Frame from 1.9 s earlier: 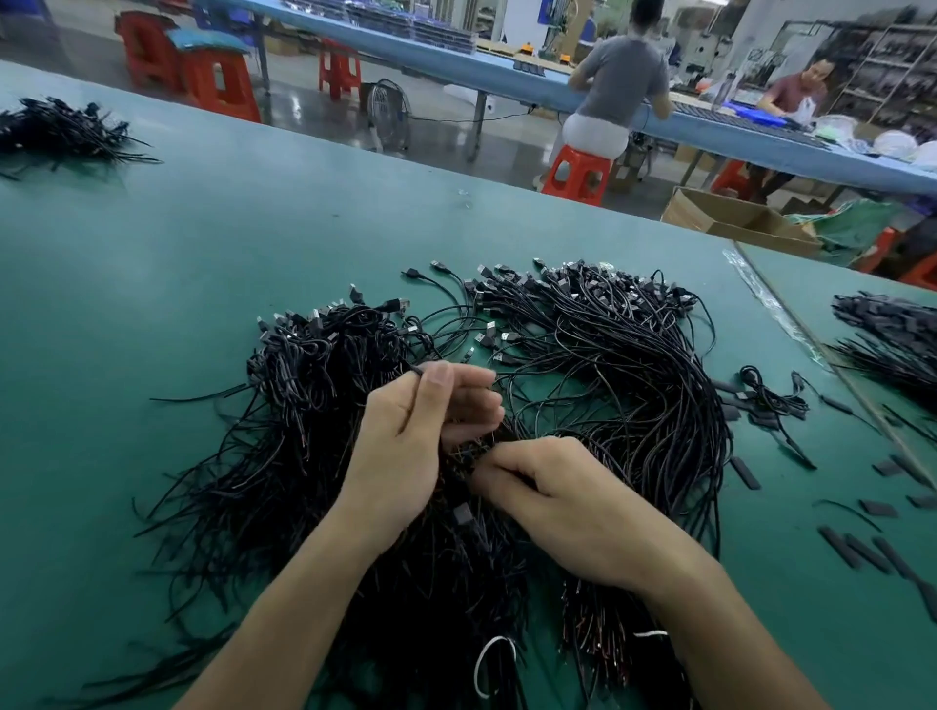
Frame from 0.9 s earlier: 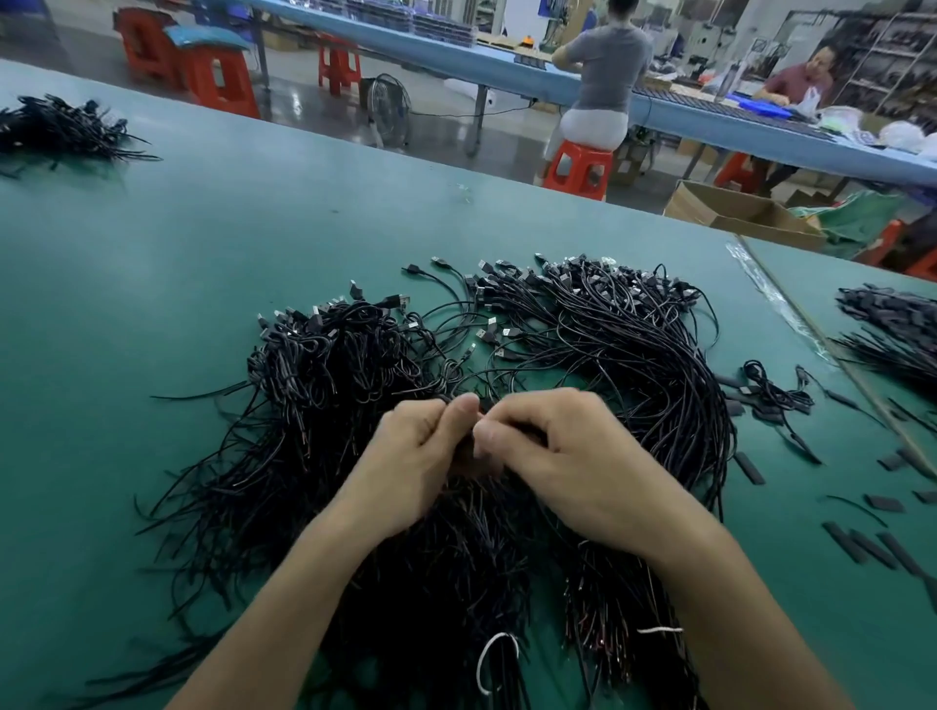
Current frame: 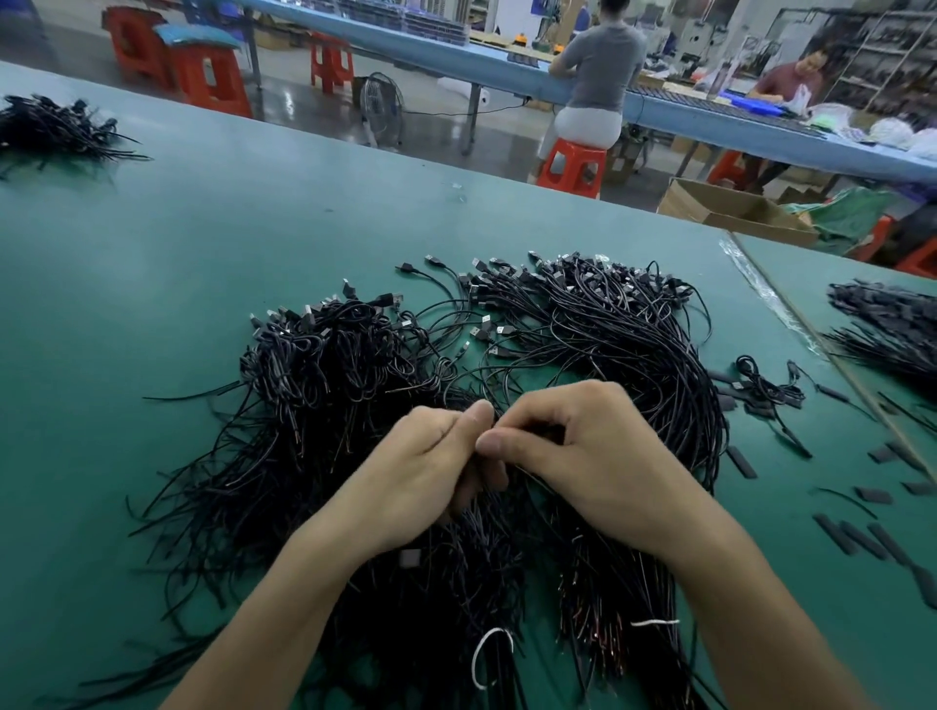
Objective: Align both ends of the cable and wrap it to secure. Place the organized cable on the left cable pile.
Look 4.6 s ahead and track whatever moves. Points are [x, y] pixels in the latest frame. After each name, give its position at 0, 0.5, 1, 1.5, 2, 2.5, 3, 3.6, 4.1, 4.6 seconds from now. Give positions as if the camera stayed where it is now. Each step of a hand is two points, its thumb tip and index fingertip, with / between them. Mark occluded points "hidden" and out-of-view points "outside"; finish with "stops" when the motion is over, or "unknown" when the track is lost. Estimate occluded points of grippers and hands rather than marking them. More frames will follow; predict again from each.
black USB cable: [457, 483] [440, 503] [460, 477] [411, 440] [411, 407] [460, 439] [445, 412] [450, 413] [464, 478] [481, 500]
black twist tie: hidden hidden hidden hidden [479, 521] [427, 396] [469, 413] [422, 404] hidden hidden
left hand: [489, 397]/[497, 486] [503, 427]/[469, 512] [486, 409]/[508, 459] [397, 342]/[412, 427] [382, 341]/[425, 432] [471, 398]/[497, 394] [406, 345]/[492, 359] [437, 359]/[435, 455] [507, 417]/[471, 485] [528, 548]/[512, 520]
right hand: [476, 440]/[494, 465] [486, 458]/[502, 452] [471, 431]/[495, 433] [469, 467]/[495, 492] [481, 508]/[488, 519] [470, 403]/[457, 406] [471, 417]/[472, 415] [460, 454]/[449, 452] [469, 456]/[457, 459] [463, 481]/[460, 479]

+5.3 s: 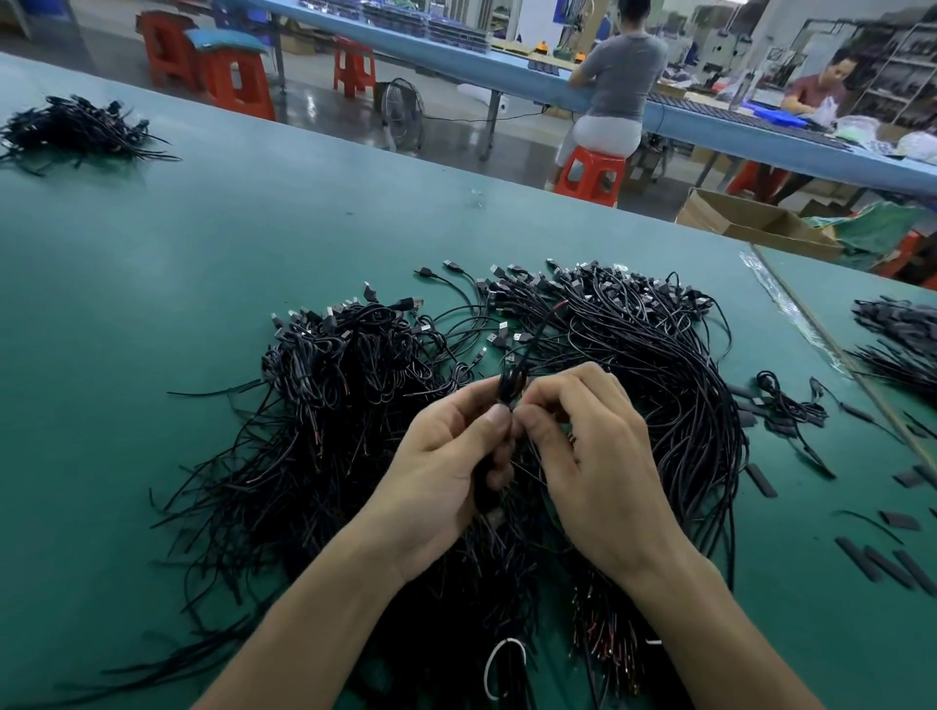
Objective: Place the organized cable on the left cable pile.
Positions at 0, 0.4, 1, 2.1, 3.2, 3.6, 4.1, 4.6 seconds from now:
black USB cable: [501, 425] [468, 423] [490, 406] [506, 437] [532, 403] [484, 425] [366, 359] [347, 363]
black twist tie: [512, 414] [487, 413] [517, 415] [535, 427] [528, 429] hidden hidden hidden
left hand: [514, 412]/[538, 391] [456, 362]/[491, 410] [527, 431]/[484, 405] [541, 437]/[545, 421] [521, 445]/[539, 437] [508, 396]/[533, 406] [383, 381]/[405, 316] [313, 388]/[346, 313]
right hand: [521, 406]/[518, 414] [478, 411]/[464, 426] [517, 404]/[512, 412] [531, 407]/[522, 414] [531, 407]/[524, 413] [483, 439]/[468, 443] [559, 462]/[565, 450] [554, 424]/[537, 433]

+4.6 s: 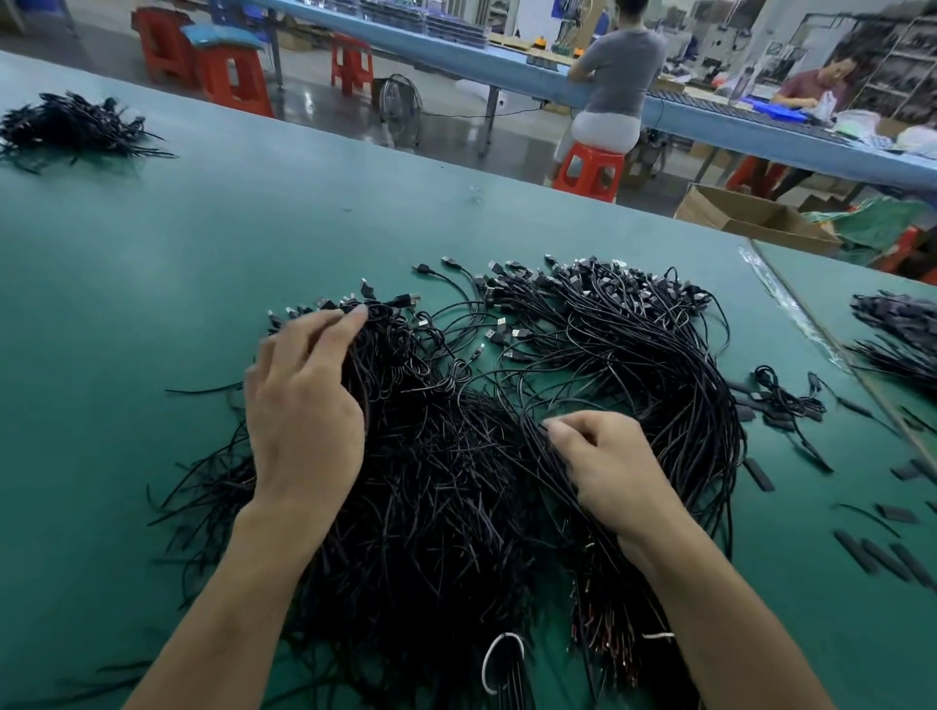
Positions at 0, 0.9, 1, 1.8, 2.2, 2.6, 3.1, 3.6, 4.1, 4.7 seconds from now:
black USB cable: [548, 426] [476, 367] [474, 377] [511, 446] [445, 451] [498, 460] [465, 447] [466, 464] [490, 484] [481, 483]
left hand: [310, 384]/[343, 309] [386, 329]/[367, 378] [416, 345]/[403, 386] [534, 467]/[482, 556] [432, 338]/[484, 388] [508, 393]/[506, 507] [453, 366]/[511, 374] [490, 382]/[486, 474] [514, 415]/[507, 493] [515, 407]/[488, 489]
right hand: [552, 418]/[536, 428] [659, 388]/[648, 398] [650, 421]/[638, 428] [545, 377]/[530, 384] [474, 477]/[468, 501] [506, 428]/[516, 448] [482, 479]/[500, 521] [519, 402]/[507, 440] [491, 470]/[499, 486] [510, 453]/[528, 456]

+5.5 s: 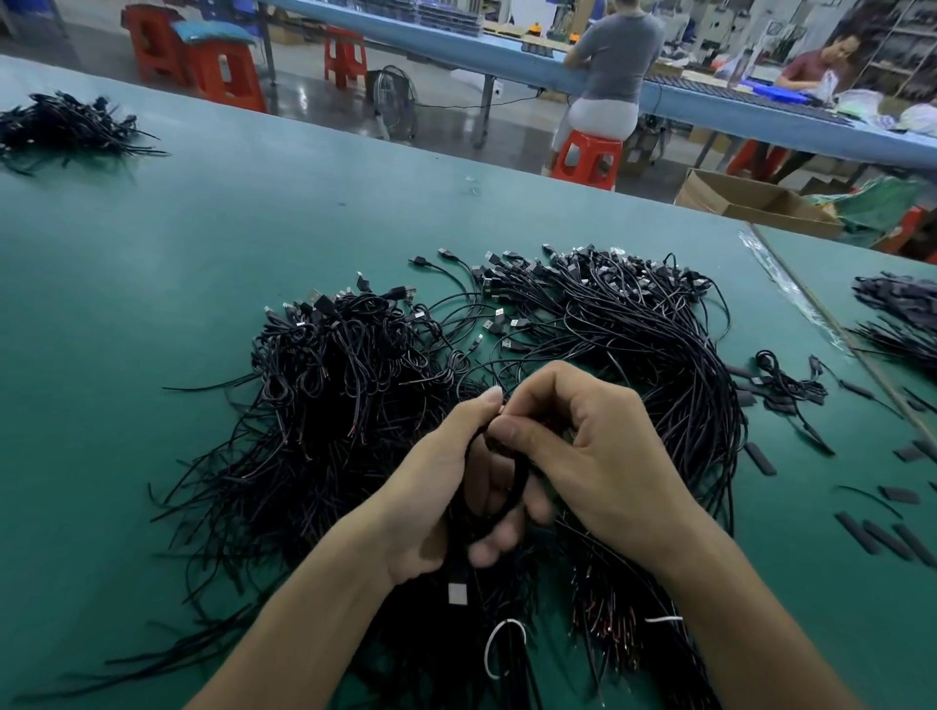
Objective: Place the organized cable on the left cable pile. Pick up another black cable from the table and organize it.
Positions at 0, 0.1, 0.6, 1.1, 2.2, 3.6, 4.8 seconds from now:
black USB cable: [488, 483] [484, 467] [420, 417] [464, 429] [452, 429] [507, 426] [505, 409]
black twist tie: hidden hidden hidden [506, 403] [431, 417] [522, 407] [520, 404]
left hand: [506, 391]/[546, 507] [502, 385]/[525, 479] [411, 349]/[425, 432] [470, 378]/[488, 443] [443, 355]/[499, 420] [528, 422]/[532, 399] [545, 436]/[484, 417]
right hand: [490, 423]/[508, 426] [494, 418]/[511, 423] [488, 511]/[504, 520] [521, 410]/[520, 430] [478, 452]/[471, 456] [531, 390]/[523, 394] [522, 391]/[516, 391]

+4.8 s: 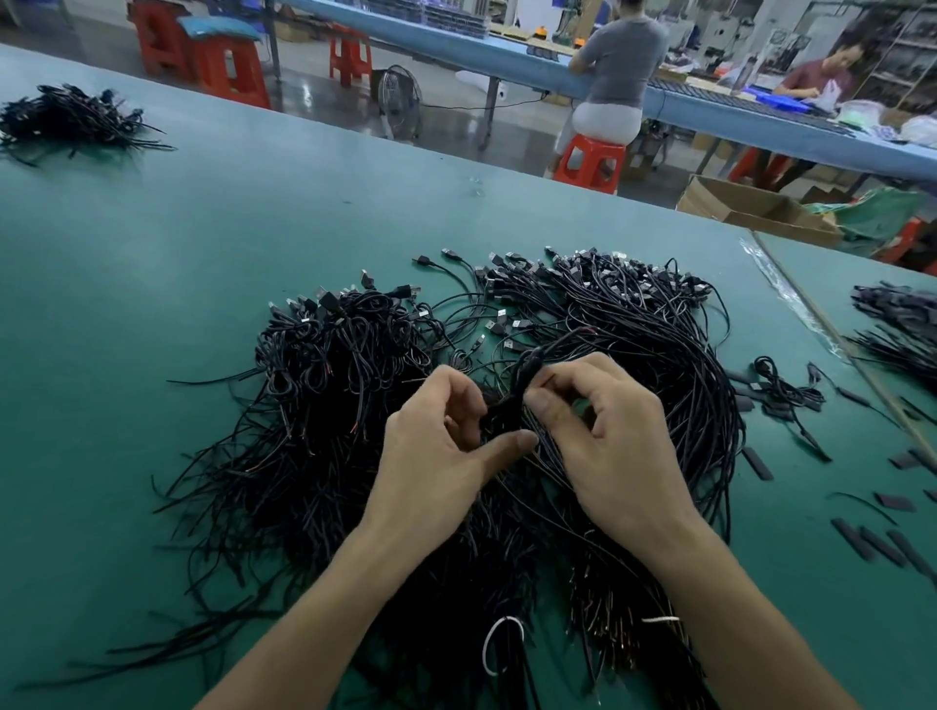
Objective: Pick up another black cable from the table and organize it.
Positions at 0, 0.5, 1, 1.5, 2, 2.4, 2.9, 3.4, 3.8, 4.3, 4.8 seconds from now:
black USB cable: [512, 407] [494, 422] [504, 403] [500, 398] [335, 327] [340, 338] stops
black USB cable: hidden hidden hidden hidden hidden [487, 424] [453, 405] [522, 392] [533, 415] [527, 395] [468, 434]
black twist tie: [523, 404] [503, 420] [515, 416] [518, 404] hidden hidden hidden hidden hidden hidden hidden
left hand: [547, 437]/[487, 417] [455, 365]/[495, 366] [530, 420]/[499, 426] [518, 432]/[509, 384] [363, 343]/[335, 306] [435, 366]/[449, 348] [486, 406]/[519, 371] [515, 354]/[471, 383] [512, 373]/[460, 418] [524, 399]/[476, 452] [452, 335]/[513, 354]
right hand: [525, 392]/[519, 391] [496, 423]/[495, 431] [517, 400]/[508, 399] [506, 411]/[491, 418] [516, 428]/[517, 416] [484, 421]/[485, 415] [455, 433]/[443, 442] [599, 390]/[617, 430] [622, 424]/[611, 424] [563, 365]/[553, 391] [486, 451]/[492, 486]

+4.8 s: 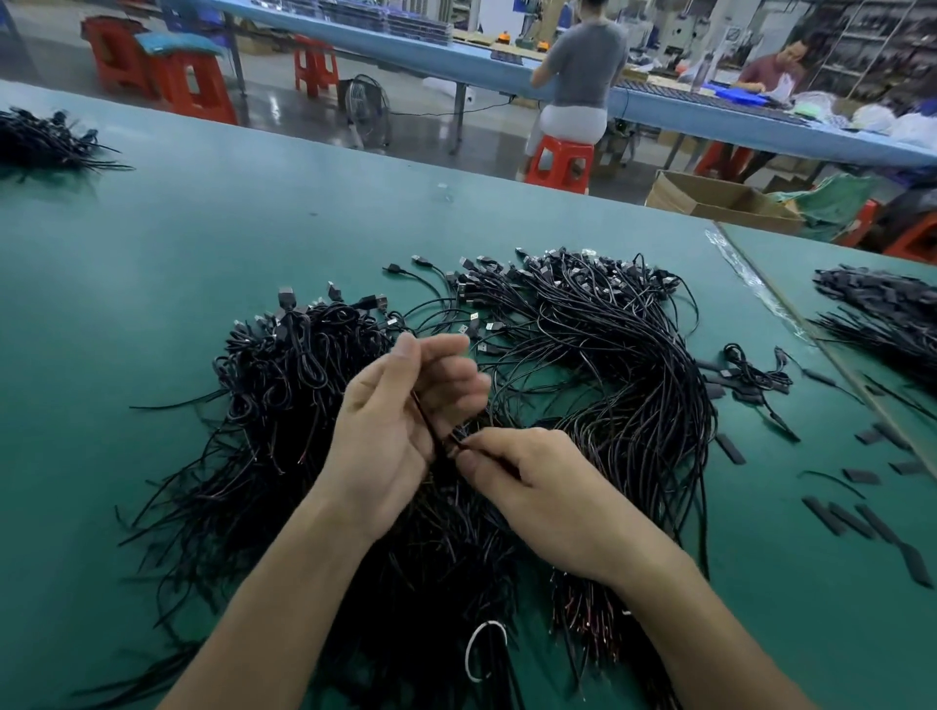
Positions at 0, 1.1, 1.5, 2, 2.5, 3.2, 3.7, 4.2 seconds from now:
black USB cable: [436, 439] [460, 456] [422, 451] [447, 439] [436, 474] [464, 480] [397, 405] [418, 397]
left hand: [414, 341]/[476, 357] [476, 382]/[490, 450] [469, 379]/[420, 460] [458, 377]/[487, 387] [487, 394]/[440, 477] [472, 376]/[534, 433] [375, 342]/[405, 421] [412, 341]/[429, 425]
right hand: [457, 455]/[465, 490] [464, 435]/[468, 464] [476, 397]/[486, 415] [455, 458]/[468, 477] [481, 442]/[484, 432] [472, 417]/[479, 417] [488, 509]/[504, 504] [513, 480]/[523, 484]

